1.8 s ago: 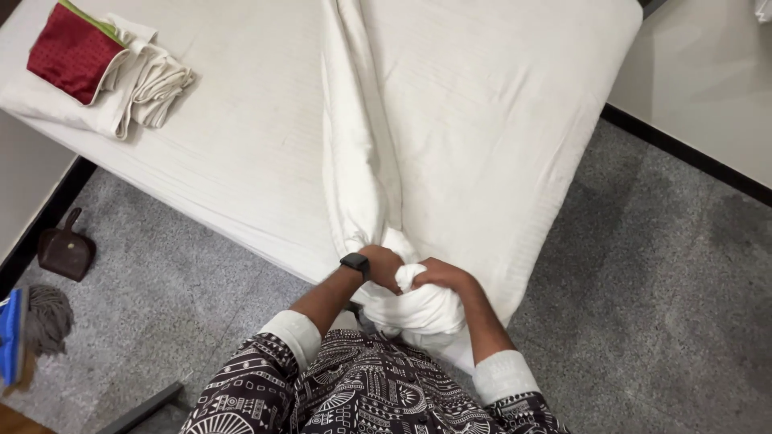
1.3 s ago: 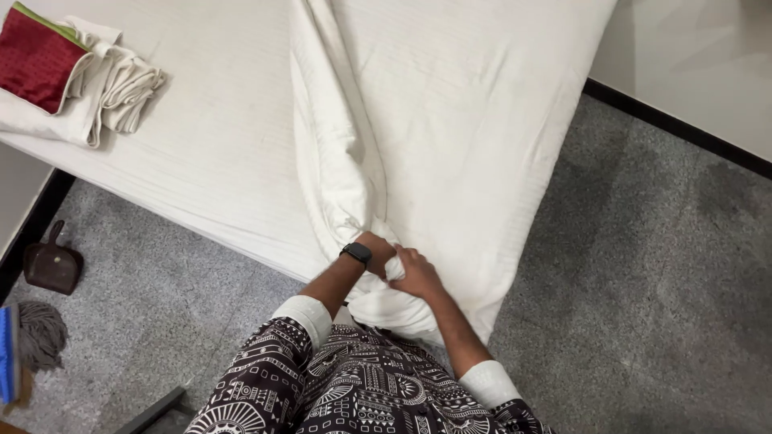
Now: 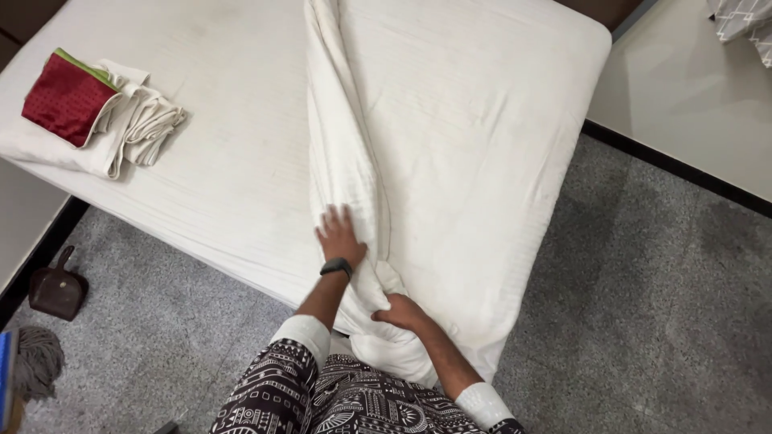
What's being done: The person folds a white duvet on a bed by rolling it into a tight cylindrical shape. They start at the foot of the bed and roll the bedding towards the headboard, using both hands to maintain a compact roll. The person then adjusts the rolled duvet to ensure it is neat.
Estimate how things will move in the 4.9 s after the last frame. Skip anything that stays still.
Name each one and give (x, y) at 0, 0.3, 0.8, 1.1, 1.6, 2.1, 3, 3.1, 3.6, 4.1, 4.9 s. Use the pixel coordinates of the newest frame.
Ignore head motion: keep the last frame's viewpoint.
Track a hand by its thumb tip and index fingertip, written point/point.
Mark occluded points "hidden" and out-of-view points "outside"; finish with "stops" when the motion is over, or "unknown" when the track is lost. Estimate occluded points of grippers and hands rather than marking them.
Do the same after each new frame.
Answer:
white duvet: (347, 181) (354, 188) (360, 188) (357, 184) (360, 181) (365, 184) (349, 173) (343, 170) (354, 177) (369, 184) (385, 187)
left hand: (362, 246)/(344, 207) (348, 243)/(334, 233) (372, 246)/(358, 227) (377, 229)/(349, 196) (366, 227)/(357, 205) (397, 244)/(386, 226) (375, 213)/(353, 184) (374, 212)/(355, 184) (372, 210)/(359, 188) (388, 203)/(374, 186) (417, 206)/(398, 192)
right hand: (373, 318)/(378, 306) (373, 317)/(381, 305) (371, 290)/(380, 260) (378, 287)/(378, 263) (387, 251)/(390, 243) (377, 217)/(389, 214) (376, 236)/(377, 234) (374, 236)/(376, 235) (378, 239)/(380, 239) (404, 231)/(405, 230) (438, 234)/(439, 234)

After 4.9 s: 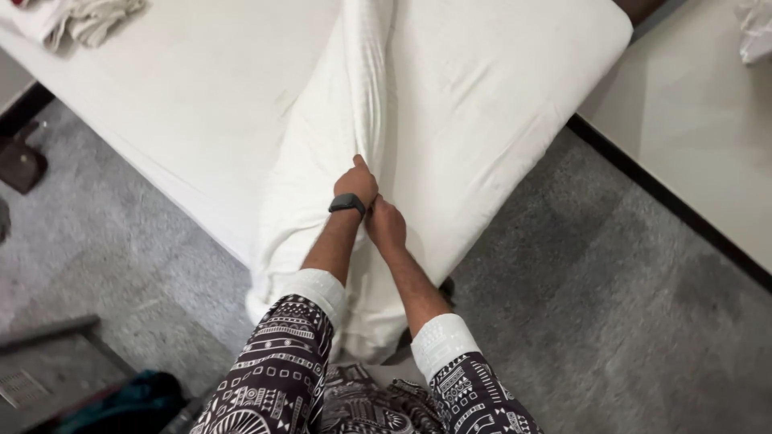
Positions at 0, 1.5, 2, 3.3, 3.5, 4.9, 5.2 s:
white duvet: (334, 147) (358, 171) (382, 158) (396, 160) (388, 161) (402, 157) (409, 157)
left hand: (366, 179)/(353, 159) (415, 157)/(392, 144) (450, 157)/(437, 140) (445, 133)/(438, 120) (452, 145)/(443, 135) (453, 85)/(450, 92) (475, 81)/(468, 82)
right hand: (371, 211)/(372, 212) (423, 237)/(423, 227) (475, 122)/(463, 108) (467, 115)/(469, 110) (469, 120)/(460, 115) (493, 77)/(480, 75) (476, 52)/(472, 50)

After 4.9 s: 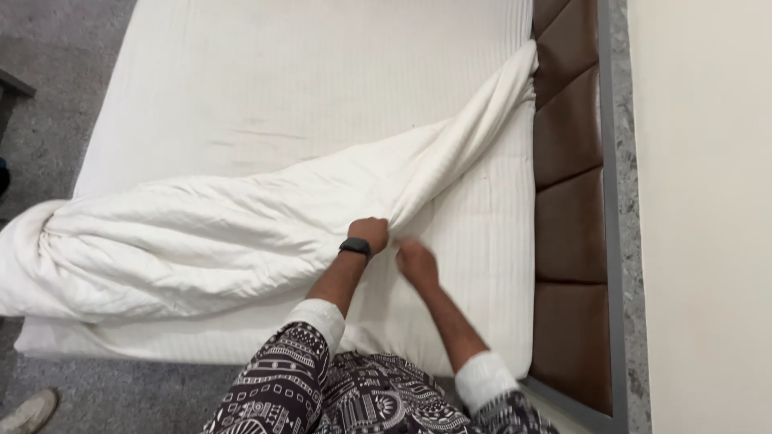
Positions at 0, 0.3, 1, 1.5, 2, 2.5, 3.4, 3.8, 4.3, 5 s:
white duvet: (289, 223) (288, 227) (288, 226) (301, 228) (292, 234) (291, 230) (295, 233) (293, 240) (304, 229) (292, 234)
left hand: (383, 229)/(379, 232) (394, 243)/(394, 240) (409, 239)/(405, 227) (397, 253)/(393, 254) (394, 264)/(391, 264) (427, 241)/(422, 213) (428, 256)/(422, 248) (420, 275)/(410, 265) (425, 249)/(420, 241) (431, 254)/(426, 247)
right hand: (403, 254)/(397, 242) (418, 228)/(415, 223) (413, 240)/(419, 242) (421, 235)/(416, 229) (442, 227)/(447, 229) (442, 227)/(444, 233) (456, 226)/(459, 227) (449, 243)/(452, 247) (449, 232)/(446, 231) (472, 212)/(474, 213)

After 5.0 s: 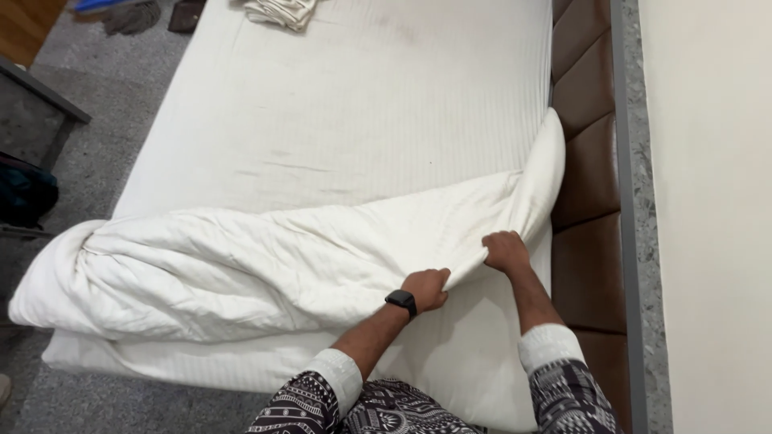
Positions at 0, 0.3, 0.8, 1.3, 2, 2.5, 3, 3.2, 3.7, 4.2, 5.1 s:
white duvet: (308, 268) (312, 266) (324, 267) (317, 269) (323, 267) (320, 271) (315, 261) (318, 264) (329, 267) (321, 276) (329, 273)
left hand: (444, 292)/(440, 284) (428, 325)/(425, 313) (451, 301)/(440, 267) (448, 309)/(442, 300) (442, 326)/(435, 313) (443, 291)/(437, 274) (446, 295)/(442, 286) (448, 293)/(444, 284) (445, 307)/(438, 288) (450, 313)/(446, 300) (437, 325)/(433, 313)
right hand: (486, 249)/(488, 250) (482, 284)/(484, 280) (471, 276)/(469, 277) (496, 264)/(485, 249) (483, 280)/(483, 274) (461, 280)/(464, 274) (475, 268)/(484, 259) (478, 263)/(486, 263) (477, 286)/(483, 291) (467, 305)/(471, 294) (478, 307)/(488, 306)

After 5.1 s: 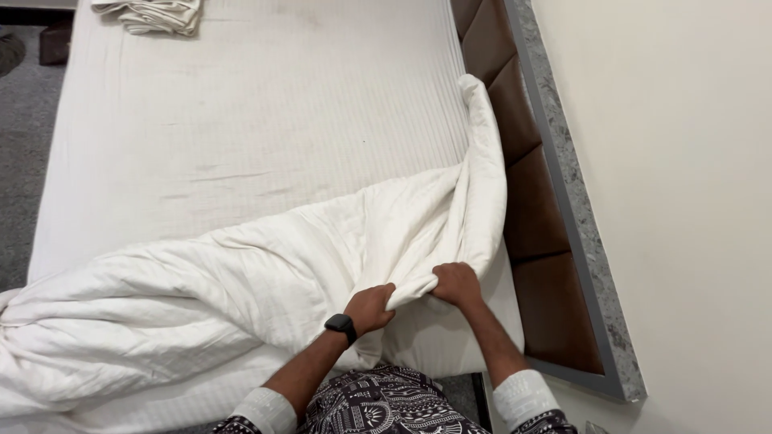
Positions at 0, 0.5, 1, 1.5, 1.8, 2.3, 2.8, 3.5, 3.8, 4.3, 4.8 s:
left hand: (393, 311)/(388, 300) (409, 292)/(409, 265) (405, 302)/(400, 289) (394, 320)/(390, 299) (402, 307)/(394, 280) (409, 309)/(402, 288) (414, 327)/(406, 307) (375, 328)/(370, 300) (414, 303)/(399, 259) (407, 330)/(402, 311) (391, 328)/(389, 307)
right hand: (430, 284)/(439, 282) (418, 286)/(426, 275) (449, 273)/(449, 252) (446, 284)/(442, 272) (436, 283)/(443, 277) (431, 301)/(433, 283) (463, 276)/(463, 262) (440, 286)/(442, 284) (421, 274)/(430, 276) (461, 298)/(457, 266) (446, 276)/(447, 270)

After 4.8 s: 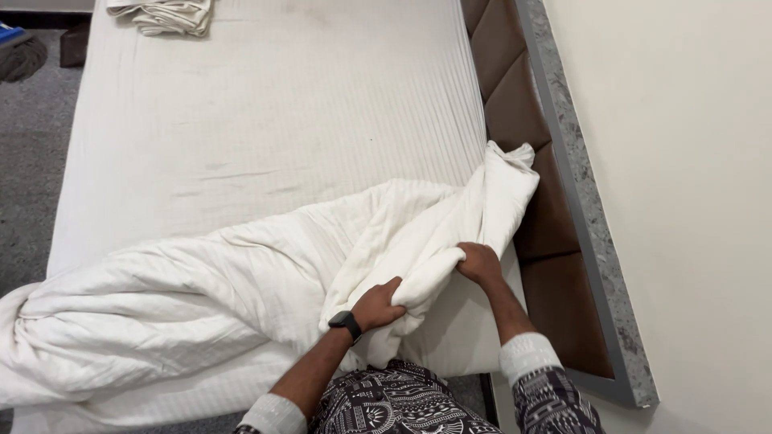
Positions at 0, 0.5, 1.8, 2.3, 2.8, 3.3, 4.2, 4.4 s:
white duvet: (283, 277) (289, 280) (289, 289) (287, 287) (284, 287) (291, 281) (281, 288) (278, 295)
left hand: (405, 312)/(402, 292) (394, 300)/(388, 279) (421, 287)/(422, 270) (422, 291)/(430, 272) (425, 281)/(412, 265) (420, 299)/(415, 281) (410, 296)/(407, 276) (419, 308)/(416, 289)
right hand: (457, 261)/(457, 255) (451, 267)/(459, 264) (445, 291)/(450, 243) (434, 287)/(442, 271) (431, 280)/(441, 271) (439, 292)/(445, 286) (451, 277)/(432, 243) (458, 256)/(453, 238)

